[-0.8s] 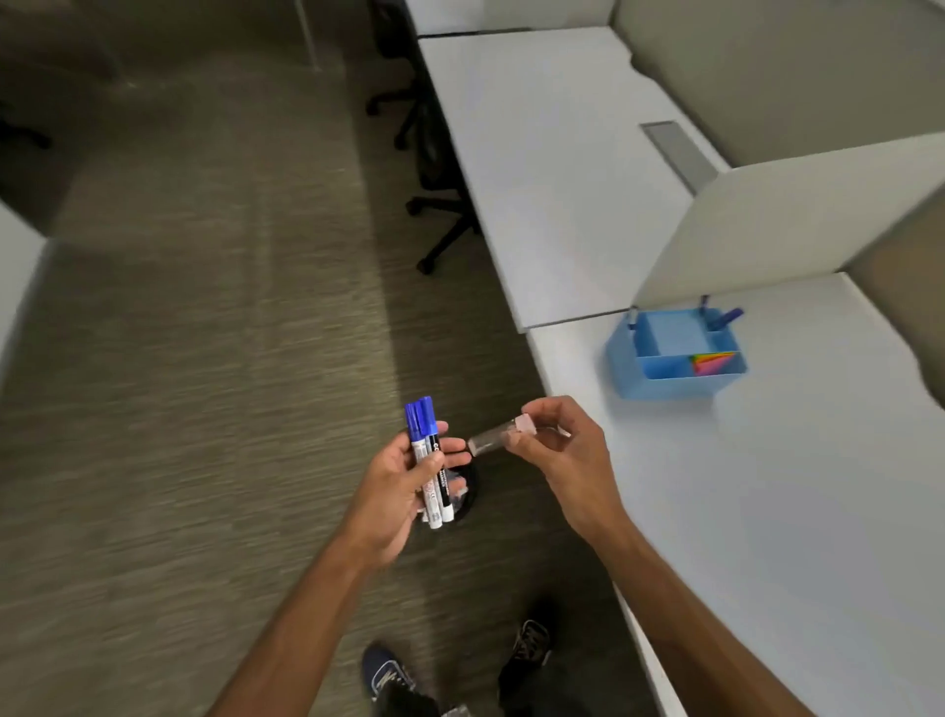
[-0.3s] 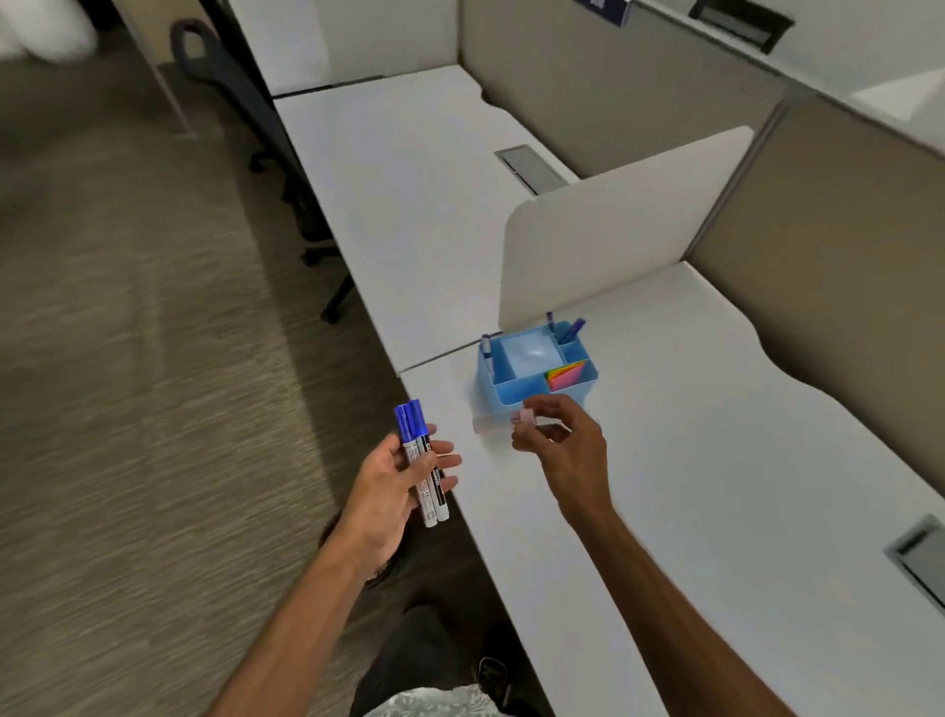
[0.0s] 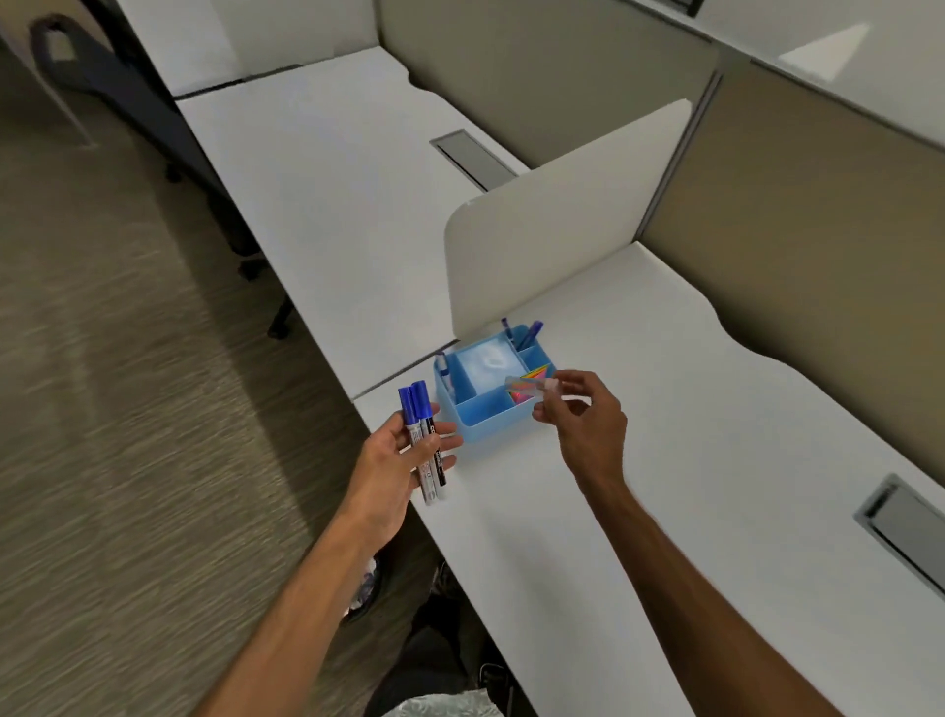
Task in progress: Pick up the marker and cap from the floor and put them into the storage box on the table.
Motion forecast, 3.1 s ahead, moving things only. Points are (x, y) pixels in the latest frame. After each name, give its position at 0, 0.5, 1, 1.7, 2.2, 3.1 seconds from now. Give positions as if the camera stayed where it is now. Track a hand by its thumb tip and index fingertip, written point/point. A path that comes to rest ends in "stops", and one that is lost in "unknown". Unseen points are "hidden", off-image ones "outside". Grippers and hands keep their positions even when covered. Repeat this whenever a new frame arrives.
two blue-capped markers: (424, 441) (443, 392) (434, 382) (432, 382) (446, 388) (455, 367)
clear tube-shaped cap with pink end: (532, 386) (540, 349) hidden hidden hidden hidden
left hand: (431, 438)/(436, 411) (455, 389)/(455, 367) (446, 383)/(447, 365) (448, 379)/(448, 364) (458, 389)/(459, 369) (425, 385)/(392, 349)
right hand: (553, 378)/(558, 377) (535, 340)/(541, 345) (530, 352)/(536, 363) (527, 350)/(536, 351) (445, 359)/(440, 347) (457, 355)/(456, 348)

